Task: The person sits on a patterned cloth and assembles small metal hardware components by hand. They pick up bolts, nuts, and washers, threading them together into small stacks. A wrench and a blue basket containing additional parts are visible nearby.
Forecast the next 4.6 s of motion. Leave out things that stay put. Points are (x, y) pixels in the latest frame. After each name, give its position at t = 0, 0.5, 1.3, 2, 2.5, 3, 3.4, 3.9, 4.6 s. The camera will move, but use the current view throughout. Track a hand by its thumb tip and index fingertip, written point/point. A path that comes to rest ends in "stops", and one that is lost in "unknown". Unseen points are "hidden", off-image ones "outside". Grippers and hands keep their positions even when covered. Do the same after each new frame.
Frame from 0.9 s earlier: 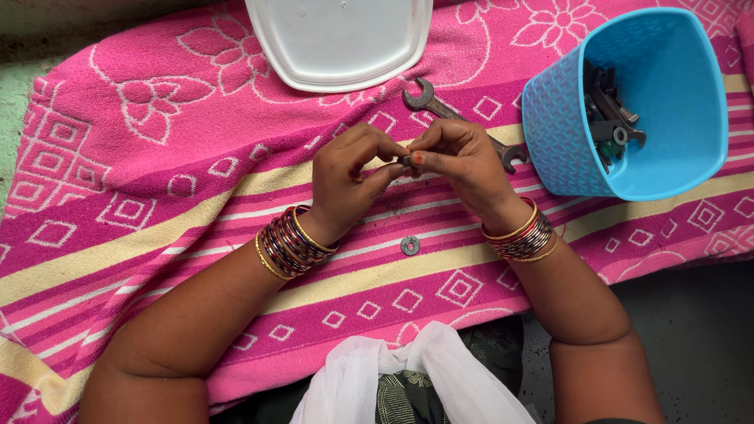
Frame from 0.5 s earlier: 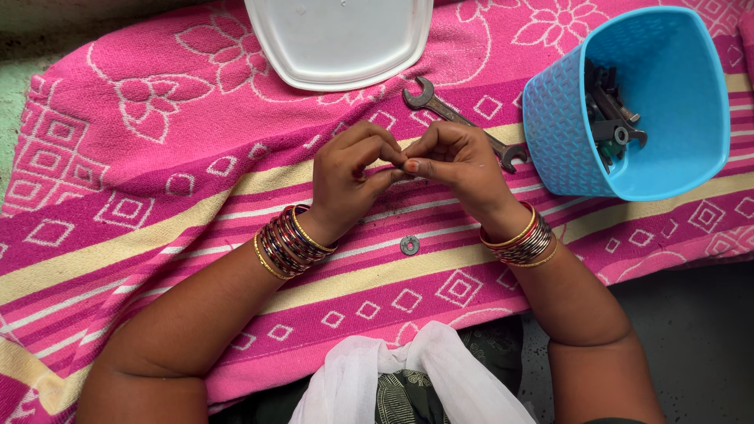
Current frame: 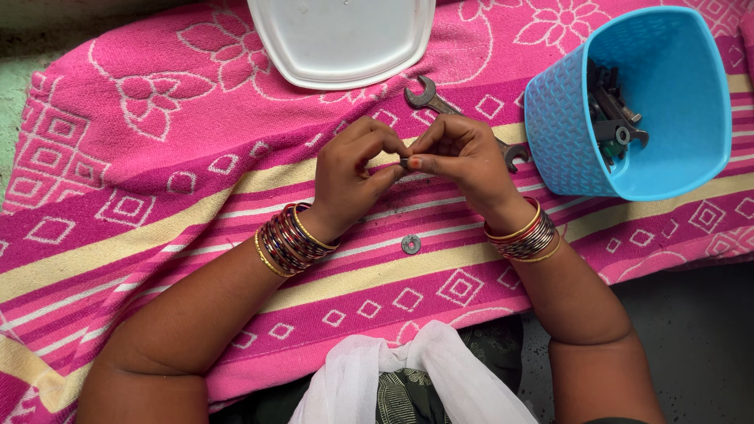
left hand: (408, 168)/(400, 155) (406, 172)/(403, 160) (408, 178)/(405, 164) (409, 166)/(407, 149) (408, 157)/(413, 140) (415, 170)/(408, 144) (412, 167)/(401, 150) (416, 177)/(413, 143) (395, 162)/(422, 138)
right hand: (415, 162)/(418, 151) (418, 162)/(420, 153) (418, 164)/(414, 149) (422, 157)/(416, 144) (421, 150)/(413, 134) (413, 157)/(413, 130) (415, 157)/(412, 126) (417, 158)/(416, 123) (417, 156)/(413, 131)

